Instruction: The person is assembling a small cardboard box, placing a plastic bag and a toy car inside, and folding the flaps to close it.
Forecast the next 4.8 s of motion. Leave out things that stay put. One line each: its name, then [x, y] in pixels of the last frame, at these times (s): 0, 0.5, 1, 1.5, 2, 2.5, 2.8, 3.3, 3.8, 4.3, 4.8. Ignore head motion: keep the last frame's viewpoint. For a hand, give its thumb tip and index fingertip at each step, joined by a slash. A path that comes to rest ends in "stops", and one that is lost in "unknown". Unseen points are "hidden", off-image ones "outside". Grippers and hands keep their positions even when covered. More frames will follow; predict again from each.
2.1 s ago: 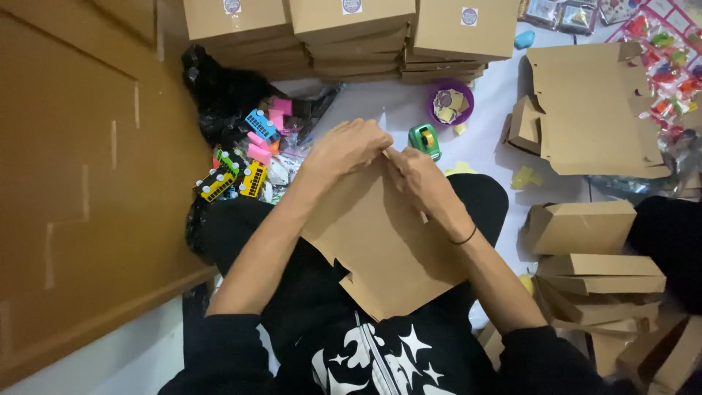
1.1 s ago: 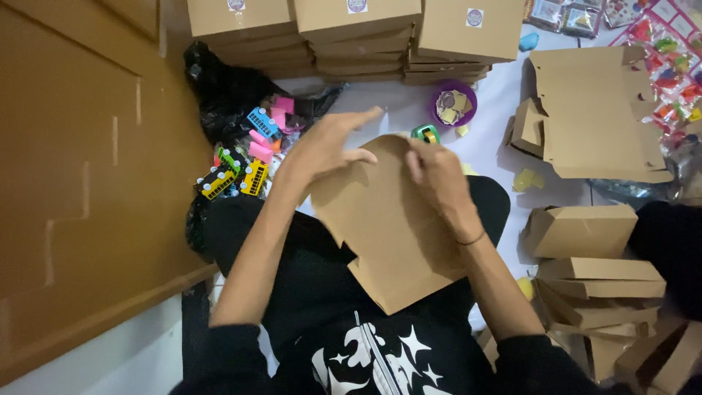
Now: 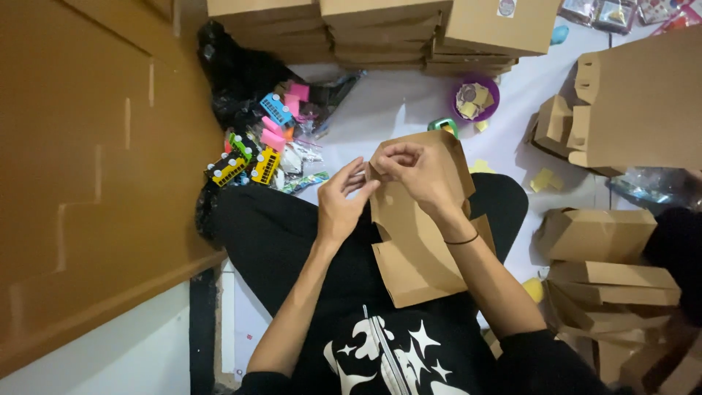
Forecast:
brown folding cardboard box: [422, 219] [425, 220] [427, 223] [427, 223] [431, 221] [427, 220] [426, 220] [437, 222] [438, 224] [438, 229] [442, 235]
left hand: [377, 183]/[361, 159] [375, 178]/[372, 175] [380, 180]/[376, 178] [384, 183]/[380, 182] [383, 180]/[376, 170] [377, 176]/[376, 171] [378, 178]/[377, 175] [377, 181]/[369, 162] [379, 180]/[377, 164] [381, 179]/[381, 166] [385, 171]/[385, 164]
right hand: [377, 160]/[383, 152] [379, 172]/[375, 164] [384, 178]/[385, 173] [386, 179]/[385, 173] [383, 173]/[385, 170] [382, 171]/[381, 166] [375, 173]/[377, 173] [385, 172]/[386, 175] stops

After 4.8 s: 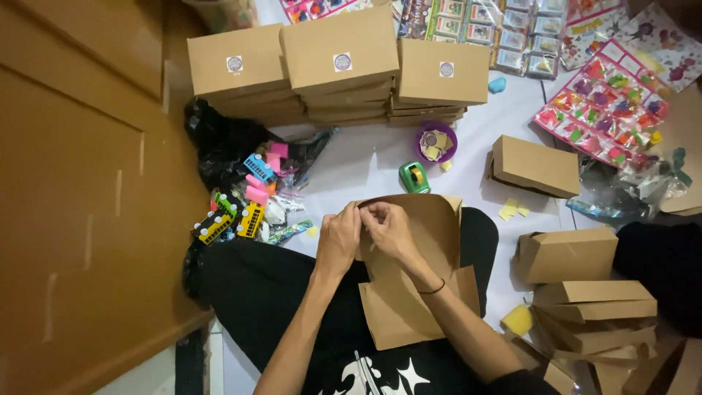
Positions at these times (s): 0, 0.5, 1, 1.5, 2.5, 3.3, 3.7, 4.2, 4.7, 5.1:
brown folding cardboard box: [417, 267] [416, 269] [401, 262] [386, 247] [390, 249] [388, 256] [383, 261] [384, 252] [380, 246] [387, 238]
left hand: [358, 212]/[358, 206] [354, 214]/[356, 209] [343, 209]/[346, 202] [337, 194]/[329, 188] [337, 201]/[322, 172] [343, 202]/[353, 181] [344, 204]/[361, 197] [335, 230]/[343, 208] [332, 227]/[334, 215] [343, 226]/[343, 214]
right hand: [357, 214]/[359, 218] [361, 214]/[360, 214] [383, 224]/[377, 218] [421, 189]/[423, 202] [439, 191]/[442, 173] [447, 203]/[445, 175] [437, 201]/[429, 181] [439, 194]/[439, 170] [437, 193]/[452, 171] [349, 255]/[350, 247]

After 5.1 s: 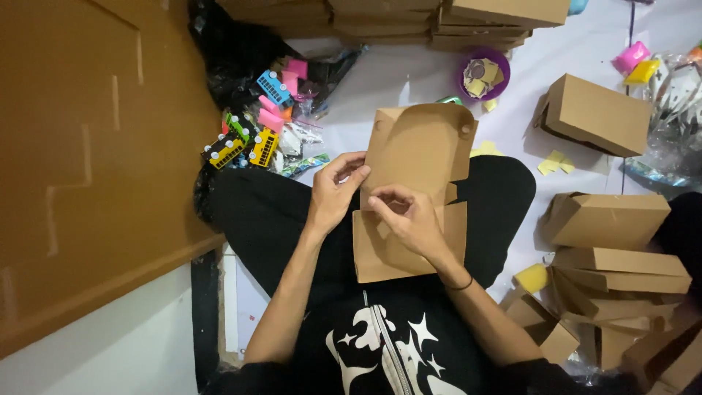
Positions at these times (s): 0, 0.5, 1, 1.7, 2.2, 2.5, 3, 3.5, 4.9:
brown folding cardboard box: [415, 187] [403, 187] [395, 150] [410, 127] [422, 134] [432, 144] [434, 157] [430, 154] [428, 167]
left hand: [366, 168]/[367, 154] [372, 198]/[360, 166] [368, 142]/[366, 109] [350, 155]/[348, 146] [358, 154]/[357, 152] [369, 152]/[366, 151] stops
right hand: [370, 201]/[372, 192] [381, 191]/[376, 189] [381, 158]/[381, 157] [367, 140]/[368, 133] [373, 149]/[368, 145] [369, 157]/[379, 150] [374, 162]/[383, 149] [374, 154]/[389, 144] [377, 164]/[393, 158]

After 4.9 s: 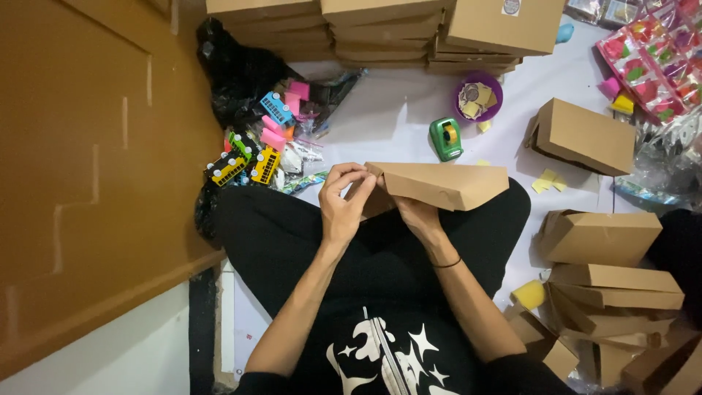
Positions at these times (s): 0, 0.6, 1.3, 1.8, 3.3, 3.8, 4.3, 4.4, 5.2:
brown folding cardboard box: [428, 187] [431, 201] [436, 206] [435, 174] [454, 171] [449, 175] [399, 148] [408, 150] [380, 152]
left hand: [373, 177]/[370, 174] [376, 180]/[370, 176] [376, 184]/[371, 177] [367, 167]/[367, 156] [363, 159]/[365, 137] [357, 167]/[361, 158] [326, 158]/[328, 136] [332, 155]/[334, 139] [305, 161]/[318, 169]
right hand: [378, 183]/[393, 177] [403, 191]/[413, 186] [427, 195]/[436, 189] [394, 174]/[401, 166] [389, 176]/[384, 170] [377, 160]/[375, 161] [445, 161]/[484, 135] [437, 156]/[434, 161] [436, 157]/[443, 142]

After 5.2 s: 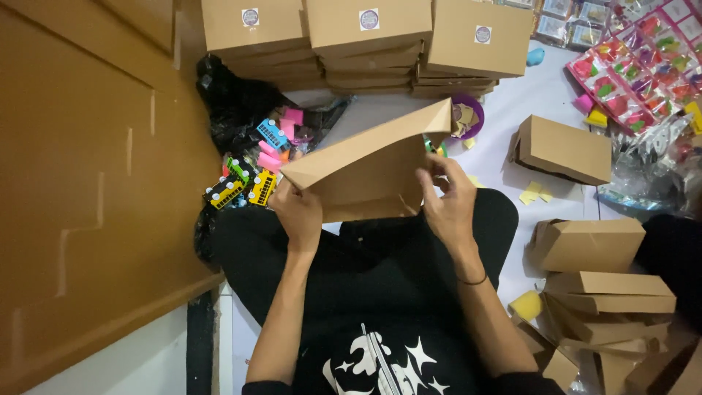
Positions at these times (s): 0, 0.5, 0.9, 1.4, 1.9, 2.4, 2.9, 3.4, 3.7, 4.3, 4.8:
brown folding cardboard box: [367, 167] [365, 180] [357, 173] [356, 172] [358, 166] [359, 171] [362, 167] [367, 177] [360, 178] stops
left hand: [298, 178]/[310, 185] [365, 193]/[309, 191] [396, 160]/[387, 169] [393, 163]/[387, 163] [391, 170]/[388, 167] [393, 176]/[390, 176] [395, 175]/[393, 174] [394, 172]/[387, 168] [396, 181]/[383, 180] [397, 177]/[372, 177] [388, 181]/[372, 174]
right hand: [421, 171]/[426, 157] [413, 162]/[415, 159] [395, 165]/[399, 158] [404, 169]/[403, 172] [407, 177]/[403, 176] [408, 182]/[405, 182] [398, 182]/[399, 186] [400, 173]/[403, 176] [399, 175]/[400, 179] [395, 174]/[397, 174] [394, 177]/[398, 176]

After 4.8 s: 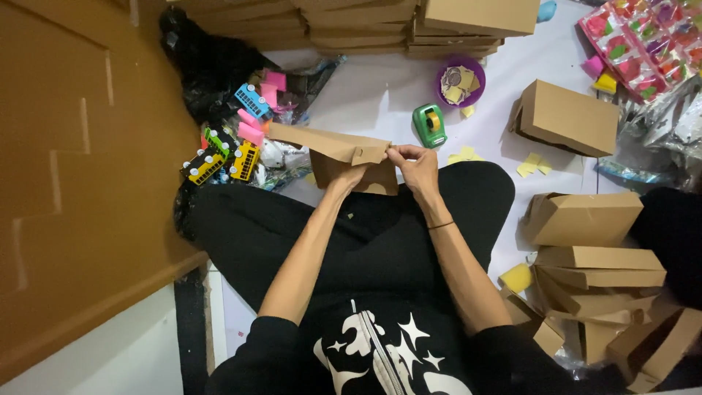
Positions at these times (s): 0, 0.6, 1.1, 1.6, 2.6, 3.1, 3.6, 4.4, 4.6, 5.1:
brown folding cardboard box: [346, 157] [343, 146] [342, 153] [344, 139] [360, 129] [356, 125] [361, 124] [357, 129] [355, 124] [359, 121]
left hand: [378, 154]/[361, 146] [373, 154]/[367, 153] [376, 158]/[371, 162] [374, 156]/[369, 149] [313, 141]/[314, 138] [323, 130]/[310, 116] [315, 121]/[315, 106] [367, 147]/[357, 144] [382, 146]/[370, 147] [409, 146]/[379, 134]
right hand: [385, 150]/[389, 149] [387, 154]/[388, 149] [397, 147]/[397, 149] [389, 150]/[389, 151] [405, 131]/[402, 130] [384, 115]/[394, 101] [401, 109]/[398, 106] [387, 126]/[395, 113] [389, 130]/[396, 114] [396, 124]/[402, 107]

